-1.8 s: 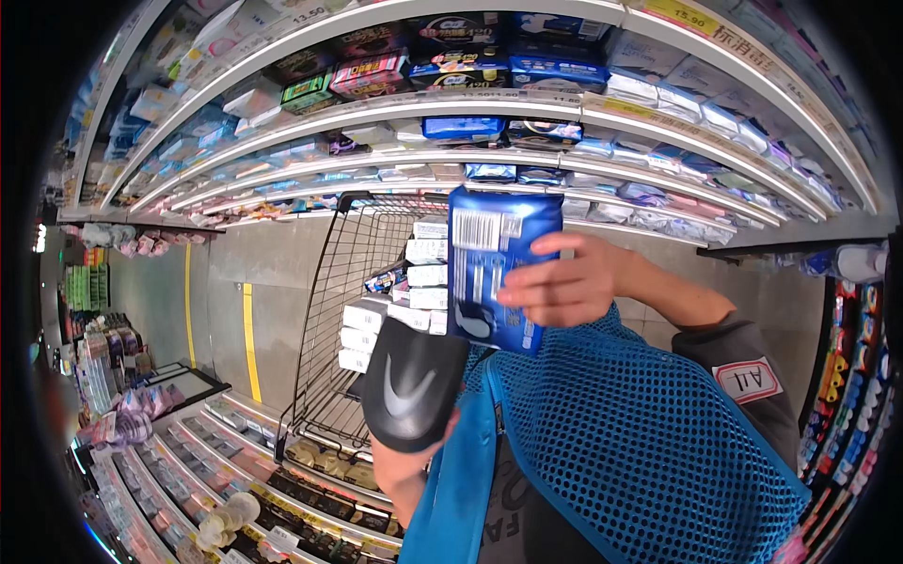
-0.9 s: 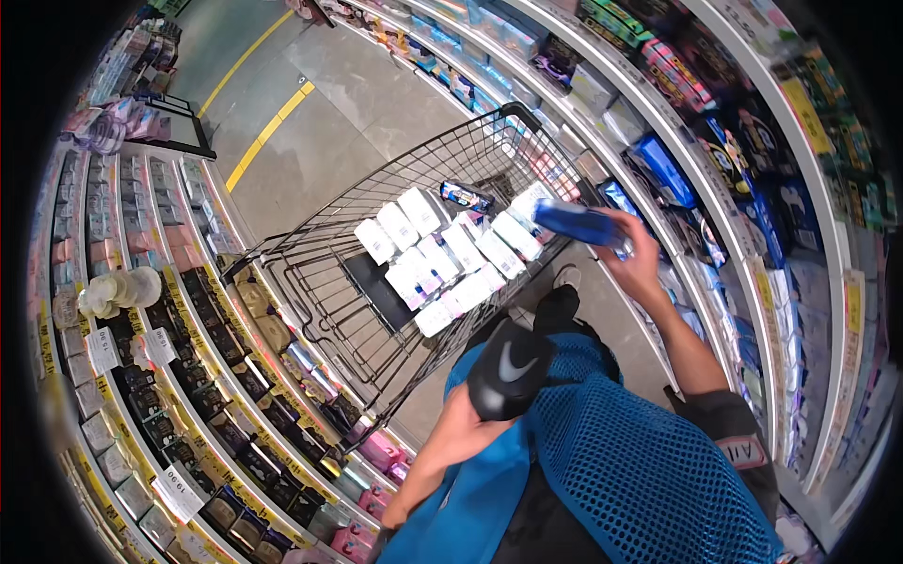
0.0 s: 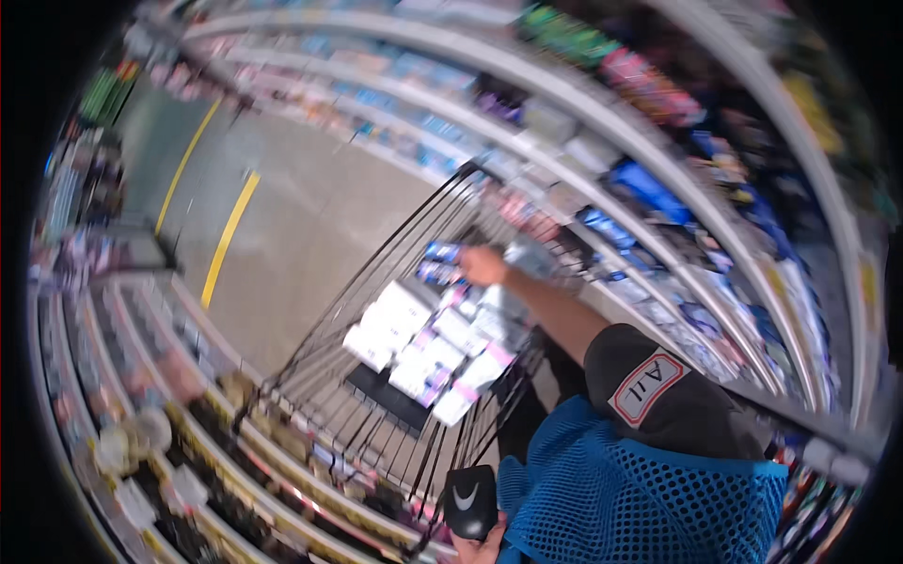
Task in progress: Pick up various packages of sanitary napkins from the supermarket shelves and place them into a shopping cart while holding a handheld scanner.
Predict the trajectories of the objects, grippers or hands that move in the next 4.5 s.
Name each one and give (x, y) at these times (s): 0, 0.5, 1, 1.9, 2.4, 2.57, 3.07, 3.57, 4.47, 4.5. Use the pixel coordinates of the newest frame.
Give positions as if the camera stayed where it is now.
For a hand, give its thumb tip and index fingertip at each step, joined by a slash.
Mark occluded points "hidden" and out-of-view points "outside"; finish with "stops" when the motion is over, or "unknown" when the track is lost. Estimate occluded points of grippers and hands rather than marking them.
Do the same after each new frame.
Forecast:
black handheld barcode scanner: (470, 501) (478, 456) (569, 450) (584, 485) (619, 444) (559, 458) (470, 491) (499, 498) (577, 416) (580, 419)
blue and black sanitary napkin pack: hidden hidden hidden (766, 364) (681, 407) (640, 379) (466, 234) (461, 233) stops
left hand: (493, 519)/(470, 503) (506, 489)/(488, 463) (587, 481)/(575, 455) (589, 531)/(592, 487) (612, 493)/(622, 450) (571, 499)/(564, 460) (504, 510)/(489, 501) (526, 518)/(507, 504) (581, 458)/(578, 431) (583, 459)/(579, 433)
right hand: (462, 277)/(459, 268) (745, 235)/(748, 219) (746, 161)/(759, 130) (754, 370)/(758, 371) (680, 407)/(676, 415) (661, 362)/(657, 357) (489, 228)/(477, 221) (477, 246)/(470, 232) (772, 213)/(778, 186) (773, 214)/(779, 186)

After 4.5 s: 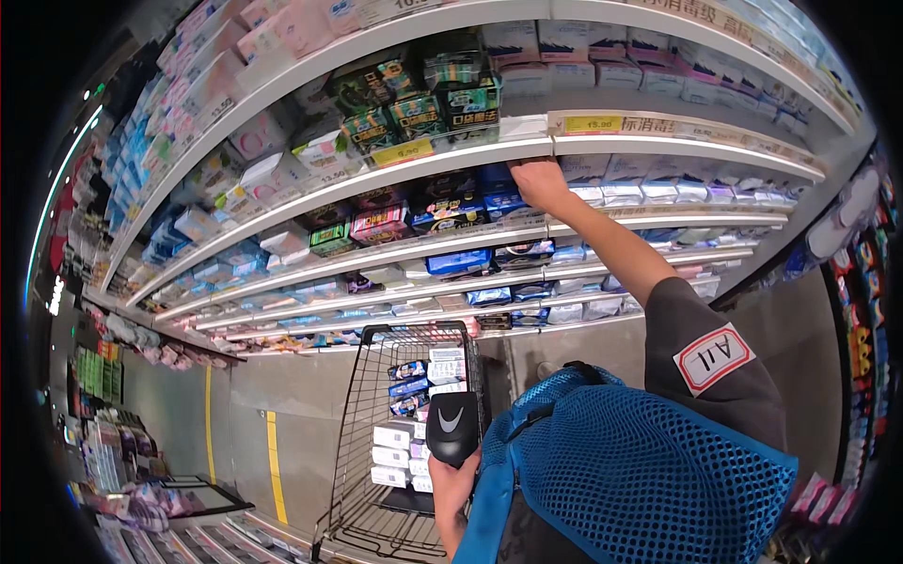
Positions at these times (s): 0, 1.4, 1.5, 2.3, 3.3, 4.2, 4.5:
black handheld barcode scanner: (453, 426) (458, 426) (461, 429) (470, 473) (482, 523) (442, 438) (448, 443)
blue and black napkin pack with gold lettering: hidden (505, 301) (501, 308) (463, 365) (407, 360) stops
left hand: (479, 450)/(465, 435) (490, 451)/(466, 425) (494, 455)/(469, 427) (494, 496)/(484, 487) (499, 525)/(485, 528) (468, 458)/(451, 448) (479, 459)/(461, 448)
right hand: (525, 186)/(512, 166) (536, 301)/(504, 294) (531, 307)/(499, 298) (459, 351)/(452, 355) (415, 368)/(407, 352) (498, 226)/(493, 212) (459, 234)/(450, 209)

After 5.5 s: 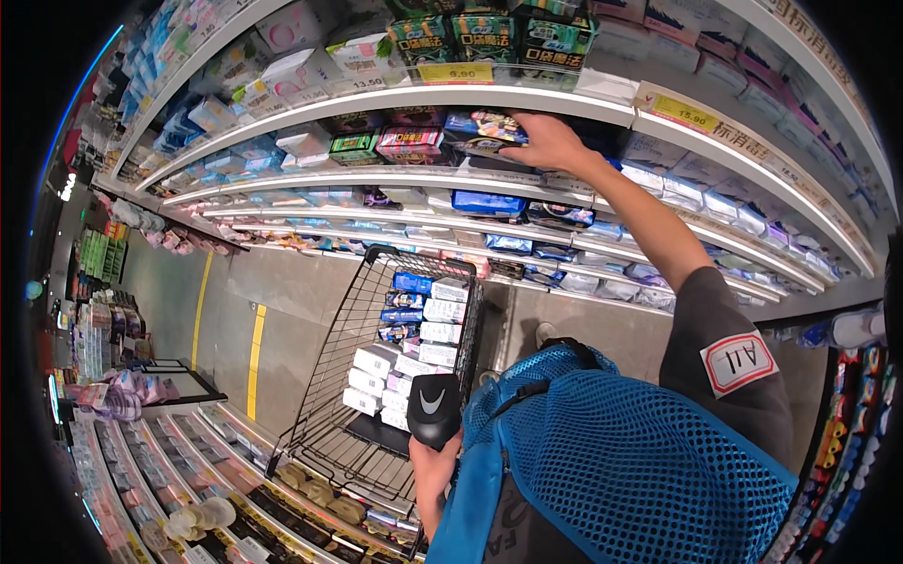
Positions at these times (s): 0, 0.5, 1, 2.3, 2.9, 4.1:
black handheld barcode scanner: (433, 407) (448, 410) (438, 439) (511, 393) (391, 457) (401, 420)
dark blue napkin pack with yellow cartoon: (484, 133) (503, 259) (511, 305) (534, 315) (398, 314) (386, 345)
left hand: (458, 428)/(449, 418) (472, 442)/(458, 421) (471, 458)/(453, 422) (492, 438)/(483, 411) (411, 470)/(397, 462) (423, 440)/(411, 434)
right hand: (507, 155)/(509, 121) (539, 255)/(513, 250) (541, 287)/(497, 298) (529, 309)/(506, 330) (409, 323)/(408, 289) (445, 287)/(434, 277)

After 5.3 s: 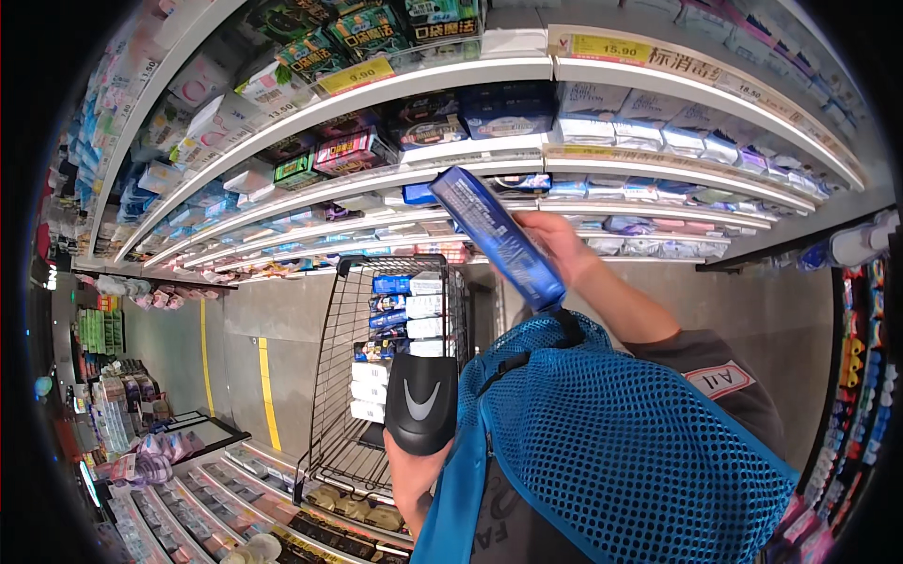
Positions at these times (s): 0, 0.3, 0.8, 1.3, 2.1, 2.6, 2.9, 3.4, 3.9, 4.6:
black handheld barcode scanner: (420, 402) (433, 414) (462, 375) (473, 372) (423, 497) (409, 479) (402, 450) (485, 476) (525, 474) (477, 429)
slim navy sanitary napkin pack: (497, 237) (496, 264) (458, 270) (444, 307) (380, 321) (400, 335) stops
left hand: (451, 428)/(424, 399) (463, 444)/(442, 414) (482, 411)/(462, 374) (456, 418)/(439, 388) (444, 498)/(436, 498) (430, 487)/(419, 486) (426, 462)/(416, 460) (516, 483)/(500, 483) (554, 481)/(544, 483) (507, 443)/(489, 434)
right hand: (512, 203)/(476, 226) (495, 247)/(439, 285) (441, 261)/(417, 312) (463, 280)/(442, 321) (385, 319)/(371, 304) (397, 336)/(387, 334) (455, 397)/(450, 390) (457, 414)/(453, 412) (513, 419)/(494, 413) (512, 126)/(489, 109)

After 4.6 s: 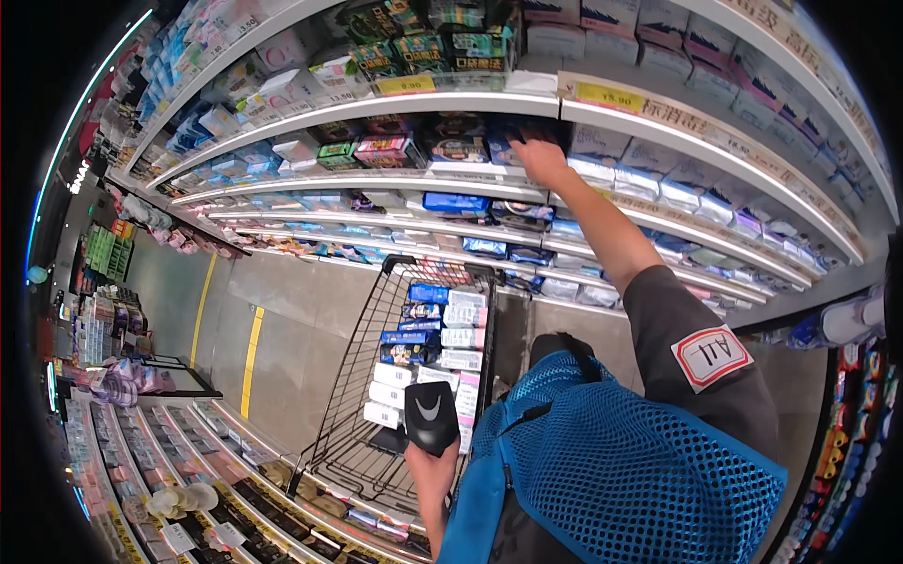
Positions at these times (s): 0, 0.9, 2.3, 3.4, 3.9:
black handheld barcode scanner: (430, 416) (441, 374) (462, 381) (449, 456) (425, 396)
navy napkin pack with white and red logo: (519, 149) (524, 180) (455, 287) (414, 332) (406, 326)
left hand: (455, 436)/(441, 424) (465, 397)/(452, 383) (478, 420)/(461, 388) (475, 465)/(462, 457) (446, 417)/(437, 407)
right hand: (526, 160)/(510, 141) (530, 183)/(531, 160) (454, 270)/(445, 288) (410, 338)/(419, 325) (446, 237)/(443, 232)

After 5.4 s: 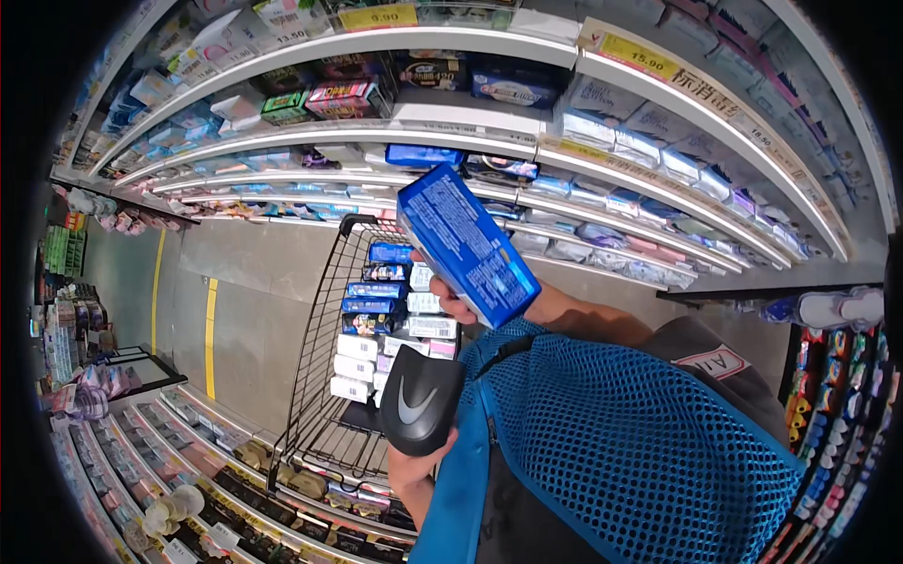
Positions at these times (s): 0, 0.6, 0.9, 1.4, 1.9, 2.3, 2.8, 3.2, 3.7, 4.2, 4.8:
black handheld barcode scanner: (419, 400) (451, 392) (429, 379) (429, 392) (430, 446) (393, 425) (424, 404) (481, 433) (540, 427) (507, 454) (518, 424)
thick blue and black sanitary napkin pack: (467, 247) (464, 259) (469, 271) (391, 272) (390, 281) (387, 274) stops
left hand: (452, 437)/(429, 398) (473, 436)/(441, 389) (463, 426)/(446, 386) (462, 424)/(436, 393) (460, 459)/(443, 451) (417, 448)/(413, 440) (447, 433)/(430, 412) (515, 451)/(500, 446) (567, 449)/(557, 445) (532, 473)/(517, 466) (544, 445)/(532, 435)
right hand: (486, 230)/(432, 259) (456, 257)/(410, 294) (467, 248)/(416, 276) (382, 277)/(386, 272) (396, 294)/(388, 268) (418, 315)/(411, 312) (466, 372)/(451, 365) (469, 376)/(451, 370) (499, 414)/(475, 410) (488, 423)/(478, 408) (594, 125)/(588, 101)

